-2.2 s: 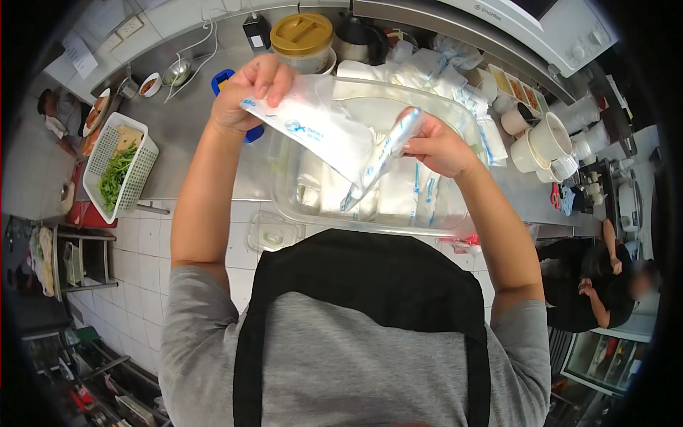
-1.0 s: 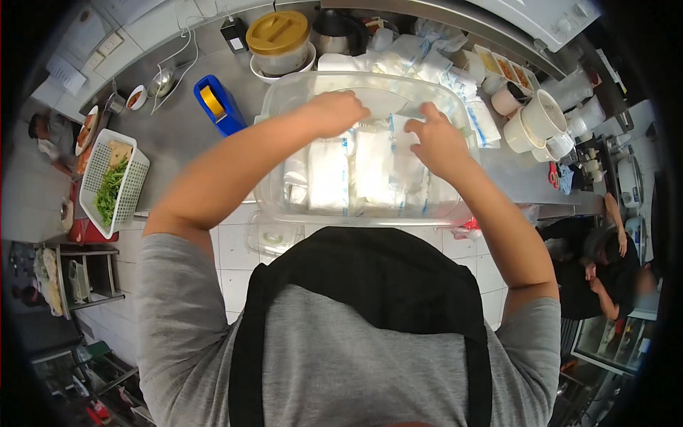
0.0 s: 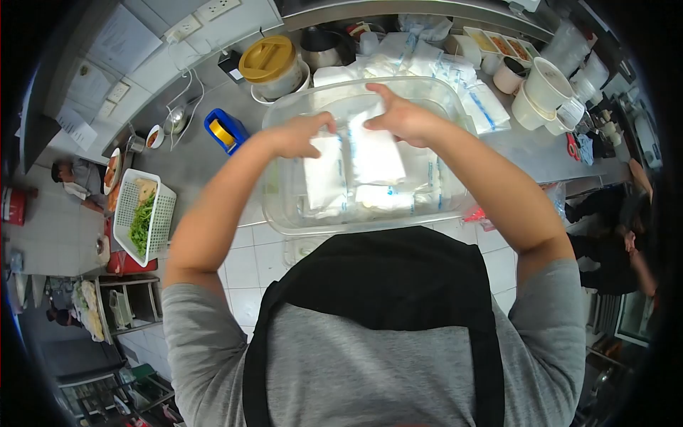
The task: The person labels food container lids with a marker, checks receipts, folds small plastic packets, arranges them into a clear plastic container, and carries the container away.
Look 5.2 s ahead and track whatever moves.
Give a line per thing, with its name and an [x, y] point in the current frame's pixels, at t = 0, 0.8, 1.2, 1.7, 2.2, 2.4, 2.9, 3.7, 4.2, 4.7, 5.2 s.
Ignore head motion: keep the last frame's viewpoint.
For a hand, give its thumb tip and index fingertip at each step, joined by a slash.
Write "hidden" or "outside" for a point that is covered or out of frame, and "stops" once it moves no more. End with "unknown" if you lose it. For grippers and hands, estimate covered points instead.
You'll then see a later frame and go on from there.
clear plastic container: [368, 157] [368, 157] [358, 159] [327, 163] stops
white plastic packet with blue print: [326, 174] [372, 177] [361, 181] hidden hidden hidden hidden hidden hidden hidden hidden
white plastic packet with blue print: [376, 147] [404, 167] [372, 145] [372, 145] [372, 145] [372, 145] [372, 145] hidden hidden hidden hidden
white plastic packet with blue print: hidden hidden hidden hidden hidden hidden [432, 71] [274, 180] [283, 154] [293, 154] [304, 151]
left hand: [315, 158]/[331, 133] [367, 187]/[379, 158] [355, 203]/[372, 172] [350, 188]/[370, 155] [371, 149]/[373, 137] [365, 139]/[367, 125] [337, 122]/[334, 100] [229, 168]/[226, 156] [255, 186]/[262, 182] [278, 163]/[278, 130] [282, 174]/[286, 135]
right hand: [365, 130]/[369, 91] [431, 167]/[417, 154] [424, 137]/[419, 125] [420, 87]/[416, 82] [384, 56]/[395, 60] [400, 34]/[403, 37] [422, 66]/[441, 69] [278, 178]/[272, 164] [290, 151]/[287, 146] [306, 161]/[305, 157] [321, 159]/[315, 154]

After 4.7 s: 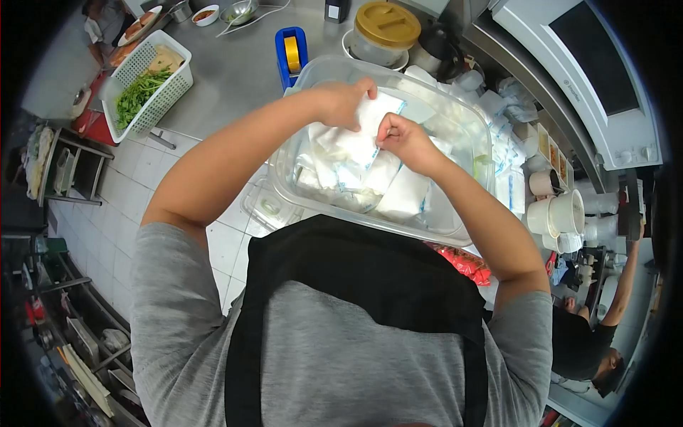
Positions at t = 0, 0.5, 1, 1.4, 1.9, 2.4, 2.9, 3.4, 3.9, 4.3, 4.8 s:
white plastic packet with blue print: [369, 128] [381, 134] [406, 112] [393, 86] [413, 104] [412, 89] [424, 87] [416, 132] [410, 187] stops
white plastic packet with blue print: hidden hidden [362, 123] [354, 127] [360, 110] [373, 90] [357, 85] [331, 57] [353, 90] [357, 92] [341, 103]
left hand: [350, 126]/[369, 96] [346, 138]/[371, 106] [388, 115]/[388, 68] [367, 110]/[377, 66] [366, 102]/[386, 62] [383, 115]/[396, 90] [363, 91]/[364, 65] [337, 74]/[334, 44] [354, 109]/[369, 76] [361, 115]/[375, 70] [337, 114]/[357, 86]
right hand: [378, 144]/[381, 140] [391, 151]/[388, 144] [420, 129]/[417, 110] [384, 125]/[399, 106] [419, 107]/[423, 88] [398, 83]/[401, 92] [422, 82]/[433, 87] [424, 107]/[431, 102] [401, 80]/[384, 82] [380, 89]/[379, 89] [380, 103]/[389, 98]

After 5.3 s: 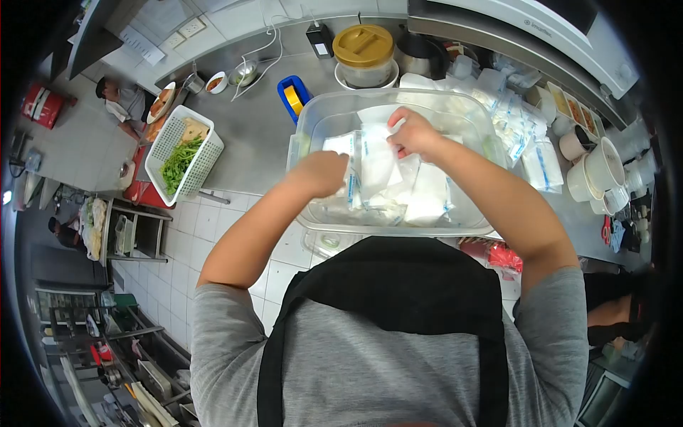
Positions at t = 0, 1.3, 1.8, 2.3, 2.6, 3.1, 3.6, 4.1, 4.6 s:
bunch of white plastic packets: hidden [494, 108] [483, 108] [417, 158] [420, 143] [447, 160] [447, 160] [447, 160] hidden
bunch of white plastic packets: hidden hidden hidden hidden hidden [520, 136] [514, 136] [530, 132] [382, 120]
left hand: [337, 187]/[342, 162] [375, 181]/[391, 142] [477, 120]/[449, 88] [388, 148]/[382, 120] [392, 161]/[394, 135] [439, 201]/[463, 174] [438, 211]/[461, 184] [440, 207]/[464, 177] [373, 106]/[353, 81]
right hand: [388, 142]/[389, 129] [515, 90]/[511, 88] [485, 103]/[488, 92] [443, 150]/[441, 134] [448, 133]/[452, 122] [527, 104]/[526, 84] [513, 125]/[534, 138] [539, 127]/[546, 130] [383, 103]/[390, 93]

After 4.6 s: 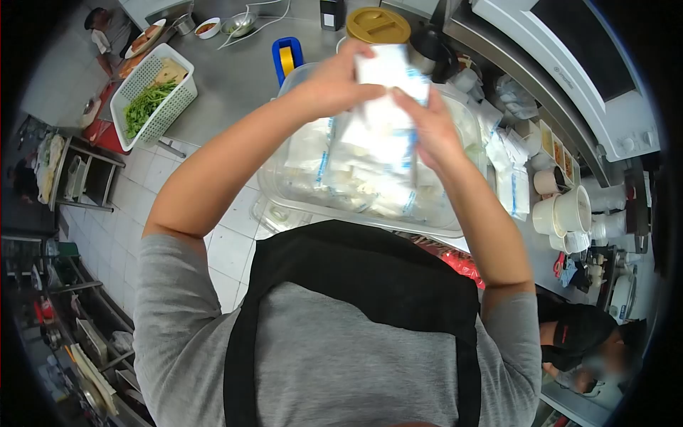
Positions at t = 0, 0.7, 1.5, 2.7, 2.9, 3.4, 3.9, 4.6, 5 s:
bunch of white plastic packets: [384, 107] [343, 132] [359, 110] [369, 114] [367, 136] [372, 147] [372, 147] hidden hidden
bunch of white plastic packets: hidden hidden hidden hidden hidden [490, 127] [481, 136] [485, 134] [433, 134]
left hand: [383, 89]/[366, 59] [306, 89]/[324, 77] [333, 122]/[344, 102] [370, 114]/[361, 100] [377, 111]/[379, 70] [362, 191]/[391, 157] [362, 187]/[390, 157] [432, 134]/[432, 111] [412, 145]/[393, 112]
right hand: [395, 90]/[401, 82] [370, 128]/[371, 113] [350, 117]/[352, 111] [370, 114]/[372, 107] [381, 141]/[387, 141] [515, 118]/[510, 125] [489, 141]/[499, 130] [501, 125]/[499, 114] [466, 126]/[475, 114]

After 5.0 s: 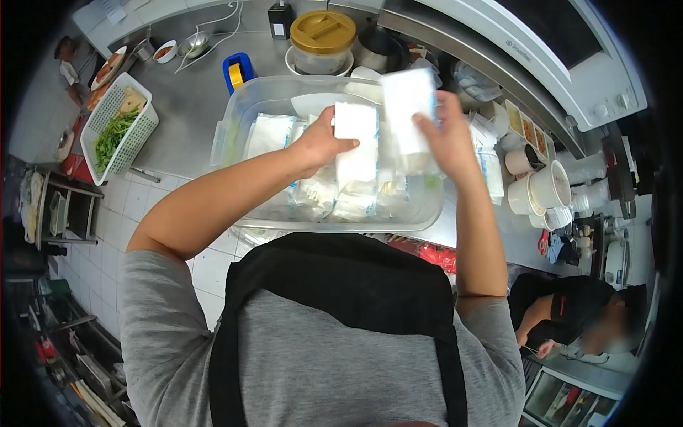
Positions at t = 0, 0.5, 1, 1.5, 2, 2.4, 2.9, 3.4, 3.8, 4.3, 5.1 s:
bunch of white plastic packets: [386, 130] [375, 160] [375, 160] [375, 160] hidden hidden hidden hidden hidden hidden hidden
bunch of white plastic packets: hidden [455, 126] [445, 116] [469, 132] [437, 126] [406, 154] [399, 163] stops
bunch of white plastic packets: hidden hidden hidden hidden hidden hidden [443, 126] [433, 127] [456, 141] [397, 139] [319, 169]
left hand: [363, 146]/[342, 114] [377, 195]/[400, 168] [373, 199]/[401, 169] unknown
right hand: [415, 118]/[425, 104] [463, 110]/[460, 107] [447, 114]/[452, 114] [467, 132]/[472, 131] [448, 136]/[454, 121] [482, 133]/[486, 120] [418, 137]/[438, 136] [444, 120]/[456, 122] [466, 131]/[475, 131] [399, 137]/[399, 113] [454, 126]/[449, 124]

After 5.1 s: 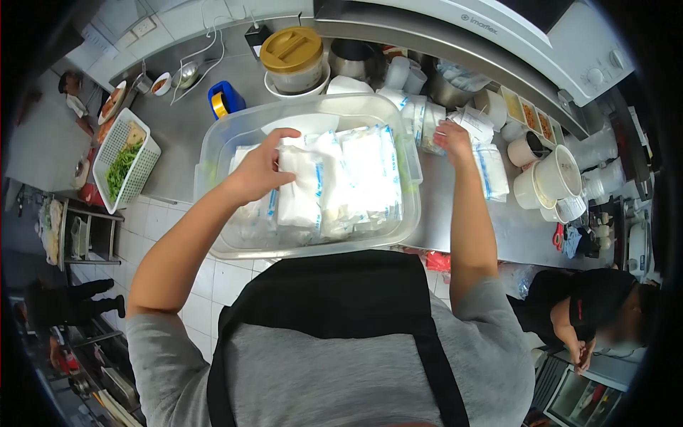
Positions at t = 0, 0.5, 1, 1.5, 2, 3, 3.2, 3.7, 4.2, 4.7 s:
bunch of white plastic packets: [300, 187] [308, 174] [308, 174] hidden hidden hidden hidden hidden hidden hidden
bunch of white plastic packets: [430, 126] [428, 119] [472, 123] [297, 162] [303, 165] [291, 174] [291, 174] [291, 174] [291, 174] hidden
bunch of white plastic packets: hidden hidden hidden hidden hidden [402, 109] [402, 109] [401, 102] [486, 152] [251, 174]
left hand: [294, 178]/[298, 138] [345, 194]/[346, 165] [303, 131]/[304, 106] [288, 153]/[274, 122] [282, 161]/[286, 154] [281, 202]/[291, 160] [282, 206]/[291, 164] [280, 203]/[292, 160] [232, 136]/[235, 102] [220, 194]/[217, 180]
right hand: [441, 123]/[437, 122] [429, 115]/[440, 120] [474, 121]/[495, 118] [304, 172]/[313, 162] [301, 160]/[306, 160] [405, 77]/[399, 78] [433, 103]/[434, 108] [387, 117]/[406, 114] [492, 156]/[494, 139] [250, 145]/[258, 149]

